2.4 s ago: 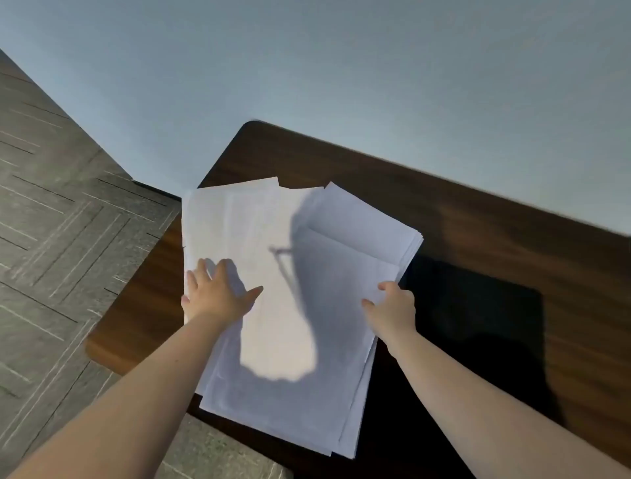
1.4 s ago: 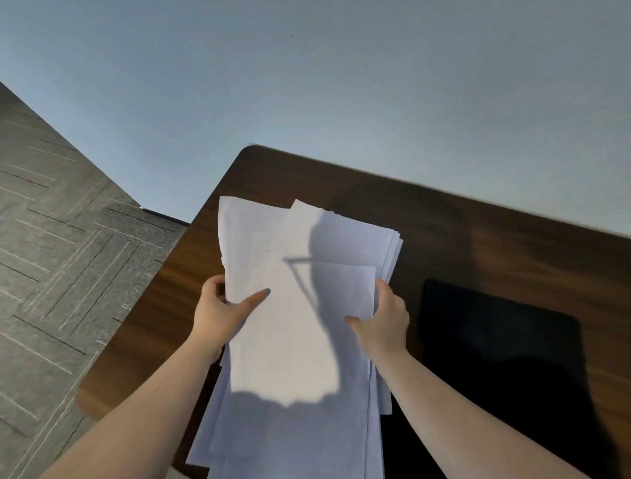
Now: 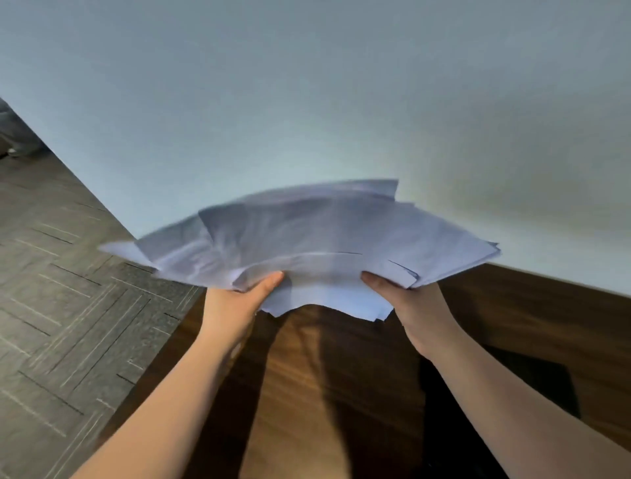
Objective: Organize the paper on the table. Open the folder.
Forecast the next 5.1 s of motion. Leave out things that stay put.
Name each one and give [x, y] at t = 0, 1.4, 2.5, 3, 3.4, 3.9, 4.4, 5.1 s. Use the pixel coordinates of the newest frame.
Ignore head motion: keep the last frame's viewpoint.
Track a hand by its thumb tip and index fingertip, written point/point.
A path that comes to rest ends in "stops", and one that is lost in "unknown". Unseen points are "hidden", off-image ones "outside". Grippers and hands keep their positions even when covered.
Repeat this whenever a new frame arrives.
stack of white paper: [314, 247] [333, 267] [338, 290] [342, 293] [385, 316] [475, 412] outside outside
black clipboard folder: [498, 420] [498, 420] [498, 420] [498, 420] [498, 420] [498, 420] [498, 420] [482, 448]
left hand: [282, 275]/[272, 266] [250, 204]/[247, 208] [308, 293]/[294, 278] [320, 301]/[308, 279] [354, 298]/[354, 290] [437, 363]/[439, 368] [481, 410]/[469, 416] [445, 411]/[409, 393]
right hand: [362, 276]/[371, 246] [367, 270]/[373, 251] [370, 294]/[376, 269] [371, 299]/[375, 281] [418, 308]/[411, 296] [513, 381]/[499, 371] outside outside

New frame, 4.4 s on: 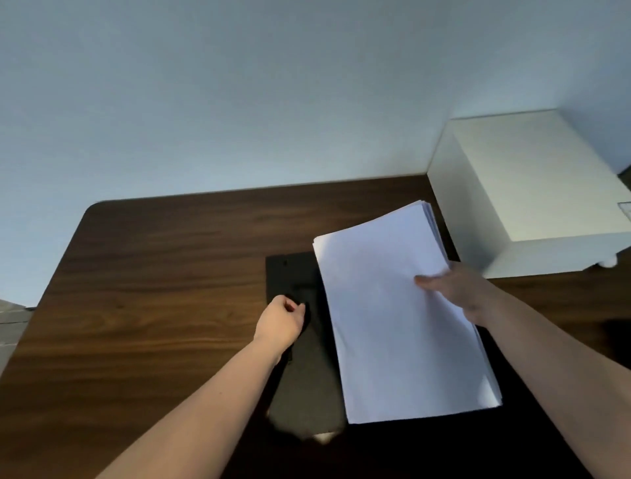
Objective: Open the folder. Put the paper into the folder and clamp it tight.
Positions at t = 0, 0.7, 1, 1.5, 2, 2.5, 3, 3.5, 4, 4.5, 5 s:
stack of white paper: [399, 316] [423, 312] [413, 307] [406, 301] [408, 306] [399, 289] [324, 288] [314, 284] [304, 280] [290, 277] [285, 279]
black clipboard folder: [330, 336] [328, 330] [290, 319] [279, 315] [273, 311] [263, 289] [208, 297] [221, 303] [218, 300] stops
left hand: [304, 302]/[297, 310] [286, 315]/[260, 315] [244, 304]/[219, 309] [327, 318]/[305, 293] [337, 322]/[305, 282] [264, 251]/[259, 211] [106, 279]/[59, 244] [237, 272]/[215, 270] [234, 268]/[222, 275] [221, 273]/[220, 274] [224, 272]/[235, 268]
right hand: [409, 276]/[415, 271] [436, 276]/[442, 274] [425, 273]/[429, 270] [418, 265]/[427, 263] [424, 274]/[432, 270] [412, 253]/[414, 249] [328, 255]/[338, 250] [318, 251]/[327, 248] [310, 248]/[318, 246] [297, 240]/[303, 235] [293, 247]/[300, 243]

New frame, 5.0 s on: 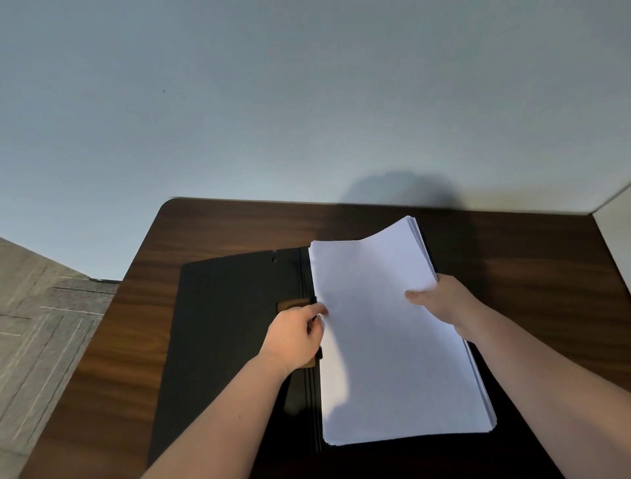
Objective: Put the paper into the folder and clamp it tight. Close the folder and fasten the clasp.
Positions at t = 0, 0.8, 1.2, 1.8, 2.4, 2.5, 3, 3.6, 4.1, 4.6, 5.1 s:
stack of white paper: [389, 334] [392, 339] [397, 342] [392, 344] [383, 353] [381, 352] [390, 364] [424, 381] [424, 381] [424, 381] hidden
black clipboard folder: [301, 346] [300, 345] [303, 348] [305, 346] [296, 345] [295, 344] [296, 345] [297, 348] [315, 338] [367, 344] [427, 342]
left hand: [318, 315]/[329, 310] [329, 319]/[329, 306] [335, 318]/[321, 285] [342, 329]/[310, 325] [322, 321]/[301, 335] [324, 322]/[302, 334] [317, 325]/[296, 323] [223, 334]/[149, 358] [202, 278]/[179, 289] [391, 259]/[370, 263] [419, 288]/[403, 290]
right hand: [407, 295]/[410, 287] [397, 297]/[405, 294] [407, 287]/[436, 271] [378, 321]/[380, 300] [321, 381]/[309, 349] [318, 384]/[315, 341] [335, 372]/[333, 320] [353, 376]/[359, 326] [399, 339]/[403, 297] [455, 347]/[468, 299] [505, 325]/[499, 305]

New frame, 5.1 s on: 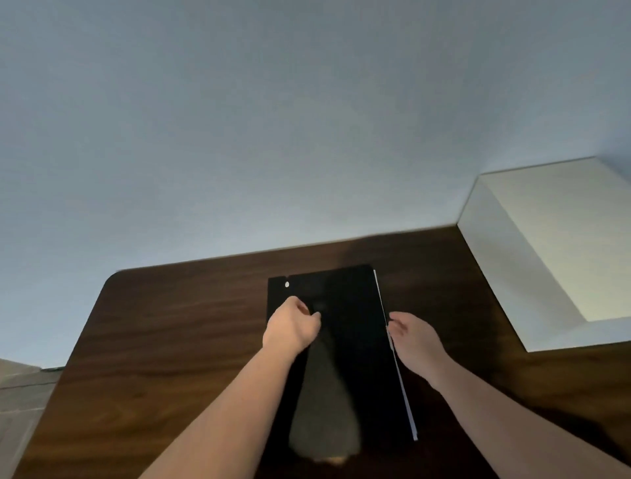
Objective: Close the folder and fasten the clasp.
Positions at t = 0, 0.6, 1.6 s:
black clipboard folder: [335, 354] [352, 346] [426, 299]
left hand: [319, 310]/[309, 315] [304, 339]/[287, 345] [390, 288]/[373, 286]
right hand: [391, 326]/[391, 310] [389, 328]/[393, 304] [437, 291]/[443, 276]

